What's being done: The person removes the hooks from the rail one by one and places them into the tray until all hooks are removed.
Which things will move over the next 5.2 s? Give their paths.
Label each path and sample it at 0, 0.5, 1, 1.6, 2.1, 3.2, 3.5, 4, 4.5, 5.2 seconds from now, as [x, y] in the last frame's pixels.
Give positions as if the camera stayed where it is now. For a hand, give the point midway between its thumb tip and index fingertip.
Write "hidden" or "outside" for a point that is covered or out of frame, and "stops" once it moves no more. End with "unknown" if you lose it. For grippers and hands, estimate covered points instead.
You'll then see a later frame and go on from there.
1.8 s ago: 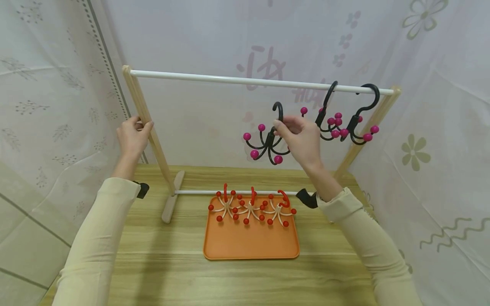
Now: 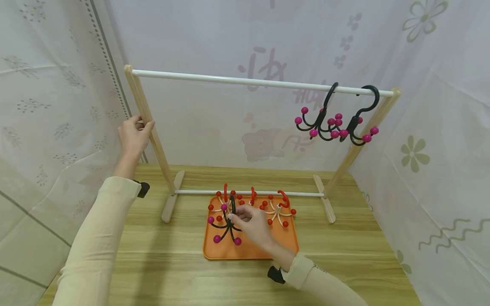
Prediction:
black hook with pink balls: [230, 223] [227, 232] stops
right hand: [223, 217] [216, 227] [214, 231] [213, 232] [216, 230] [306, 120] [324, 99] [319, 97] [323, 95] [323, 93]

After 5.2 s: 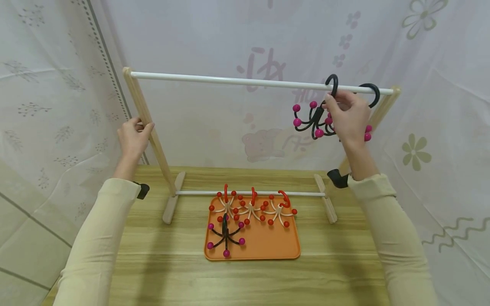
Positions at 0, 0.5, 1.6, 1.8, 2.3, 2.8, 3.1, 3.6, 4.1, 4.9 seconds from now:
black hook with pink balls: [317, 116] [306, 127] [285, 173] [282, 181] [276, 199] [269, 216] [264, 224] [260, 226] [258, 231] [252, 233]
right hand: [323, 92] [310, 108] [284, 162] [281, 171] [274, 191] [266, 210] [260, 219] [253, 223] [250, 228] [243, 235]

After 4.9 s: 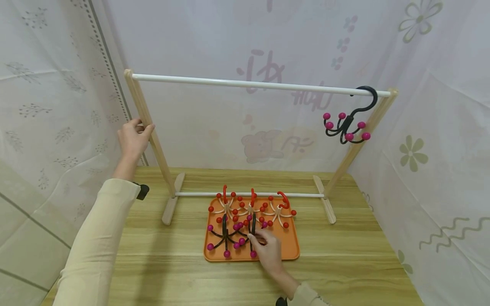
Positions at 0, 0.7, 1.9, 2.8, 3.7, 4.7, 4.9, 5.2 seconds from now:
right hand: [243, 236] [243, 235] [279, 198] [322, 148] [370, 105] [360, 97] [362, 95] [365, 100]

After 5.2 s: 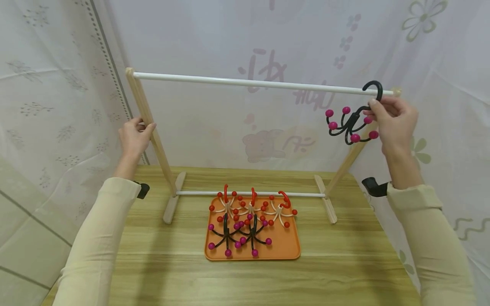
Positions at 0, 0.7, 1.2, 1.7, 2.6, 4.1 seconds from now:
black hook with pink balls: [352, 121] [333, 161] [321, 177] [314, 195] [297, 225] [285, 232]
right hand: [368, 99] [344, 146] [329, 166] [318, 184] [299, 217] [283, 230]

